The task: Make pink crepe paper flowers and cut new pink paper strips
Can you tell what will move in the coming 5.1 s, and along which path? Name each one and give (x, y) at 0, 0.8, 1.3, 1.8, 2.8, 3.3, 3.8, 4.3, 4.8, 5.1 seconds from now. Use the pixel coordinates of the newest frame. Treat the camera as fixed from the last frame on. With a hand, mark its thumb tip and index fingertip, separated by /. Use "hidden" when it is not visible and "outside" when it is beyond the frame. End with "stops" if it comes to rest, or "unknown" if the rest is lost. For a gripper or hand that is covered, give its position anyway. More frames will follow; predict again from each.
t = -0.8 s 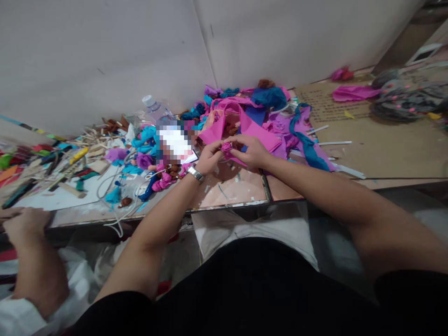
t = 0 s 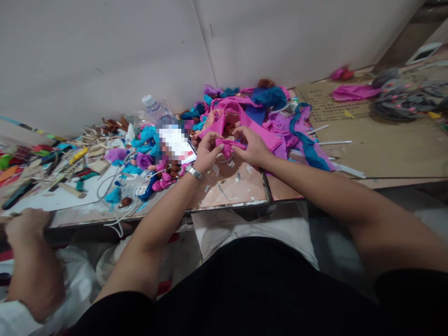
pink crepe paper flower: (228, 146) (225, 144) (226, 141) (224, 144) (221, 142) (221, 140) (229, 145) (224, 156) stops
left hand: (228, 145)/(220, 139) (227, 142)/(221, 147) (230, 147)/(225, 150) (231, 149)/(232, 145) (225, 149)/(224, 149) (225, 152)/(223, 153) unknown
right hand: (232, 147)/(232, 136) (227, 150)/(231, 148) (231, 147)/(233, 146) (235, 141)/(236, 142) (231, 142)/(233, 143) (232, 140)/(235, 142) (239, 131)/(236, 135) (233, 149)/(229, 148) (232, 153)/(230, 152) (232, 155)/(231, 155)

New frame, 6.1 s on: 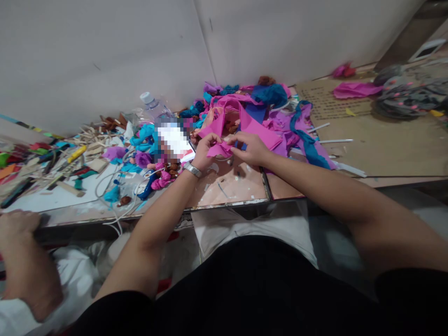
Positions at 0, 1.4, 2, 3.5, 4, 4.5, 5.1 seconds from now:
pink crepe paper flower: (221, 149) (220, 137) (224, 136) (229, 137) (230, 137) (226, 135) (220, 148)
right hand: (231, 149)/(229, 146) (235, 144)/(234, 140) (235, 148)/(236, 144) (233, 151)/(233, 145) (235, 147)/(236, 141) (230, 144)/(236, 139) (231, 148)/(232, 140)

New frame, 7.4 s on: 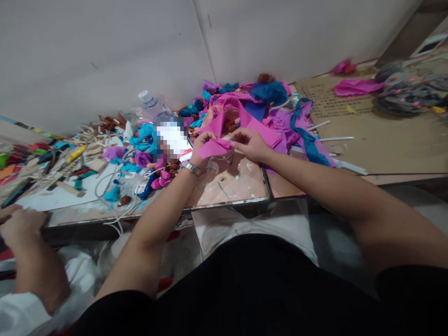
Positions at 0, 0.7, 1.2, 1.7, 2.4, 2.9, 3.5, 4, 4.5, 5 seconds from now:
pink crepe paper flower: (217, 147) (217, 147) (218, 138) (216, 134) (221, 134) (222, 133) (232, 145) (234, 152) stops
right hand: (228, 145)/(229, 140) (231, 145)/(230, 145) (231, 140)/(233, 142) (233, 134)/(234, 136) (233, 141)/(231, 142) (231, 138)/(234, 133) (228, 140)/(229, 139) (228, 144)/(229, 137) stops

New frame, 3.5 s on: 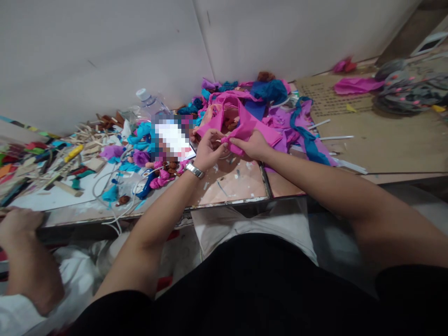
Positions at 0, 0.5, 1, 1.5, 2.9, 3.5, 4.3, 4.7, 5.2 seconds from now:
left hand: (231, 145)/(223, 138) (229, 144)/(226, 142) (229, 148)/(230, 141) (230, 145)/(226, 136) (231, 149)/(233, 144) (228, 145)/(233, 145) (229, 146)/(233, 142) (228, 144)/(231, 147) (230, 148)/(234, 150)
right hand: (228, 139)/(229, 138) (228, 143)/(229, 136) (229, 144)/(231, 145) (228, 145)/(226, 140) (225, 149)/(230, 142) (225, 152)/(225, 140) (225, 147)/(230, 142) (224, 150)/(232, 146) (224, 153)/(227, 141)

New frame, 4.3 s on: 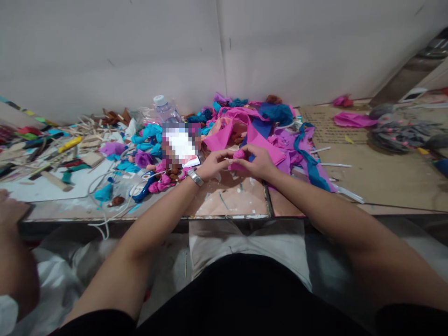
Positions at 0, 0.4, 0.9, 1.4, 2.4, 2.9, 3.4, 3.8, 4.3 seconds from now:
pink crepe paper flower: (237, 160) (237, 157) (236, 162) (237, 160) (237, 160) (226, 157) (221, 162) (221, 162) (232, 166)
left hand: (237, 160)/(240, 156) (236, 158)/(238, 160) (238, 162)/(240, 164) (237, 161)/(238, 164) (242, 169)/(244, 161) (235, 163)/(232, 160) (234, 163)/(231, 163) (232, 165)/(226, 167) (239, 175)/(242, 165)
right hand: (233, 161)/(237, 156) (232, 163)/(238, 160) (232, 167)/(234, 154) (232, 165)/(241, 160) (232, 164)/(233, 161) (228, 174)/(226, 143) (228, 179)/(218, 155) (226, 179)/(215, 159) (226, 174)/(223, 164)

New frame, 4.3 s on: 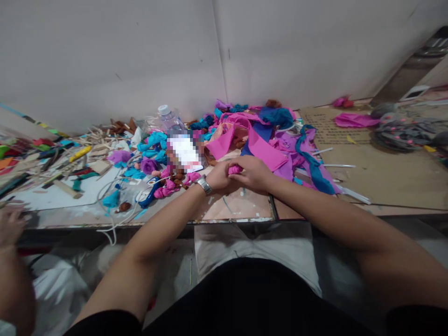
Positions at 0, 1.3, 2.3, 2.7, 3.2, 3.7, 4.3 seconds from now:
pink crepe paper flower: (234, 170) (236, 161) (241, 162) (241, 163) (242, 162) (243, 162) (240, 169)
left hand: (241, 179)/(244, 169) (241, 165)/(235, 158) (237, 163)/(237, 165) (241, 169)/(237, 170) (236, 169)/(235, 170) (241, 168)/(235, 167) (237, 166)/(239, 175)
right hand: (229, 178)/(226, 168) (236, 164)/(237, 158) (236, 166)/(234, 161) (239, 166)/(235, 162) (238, 167)/(236, 165) (237, 166)/(237, 163) (235, 170)/(235, 170)

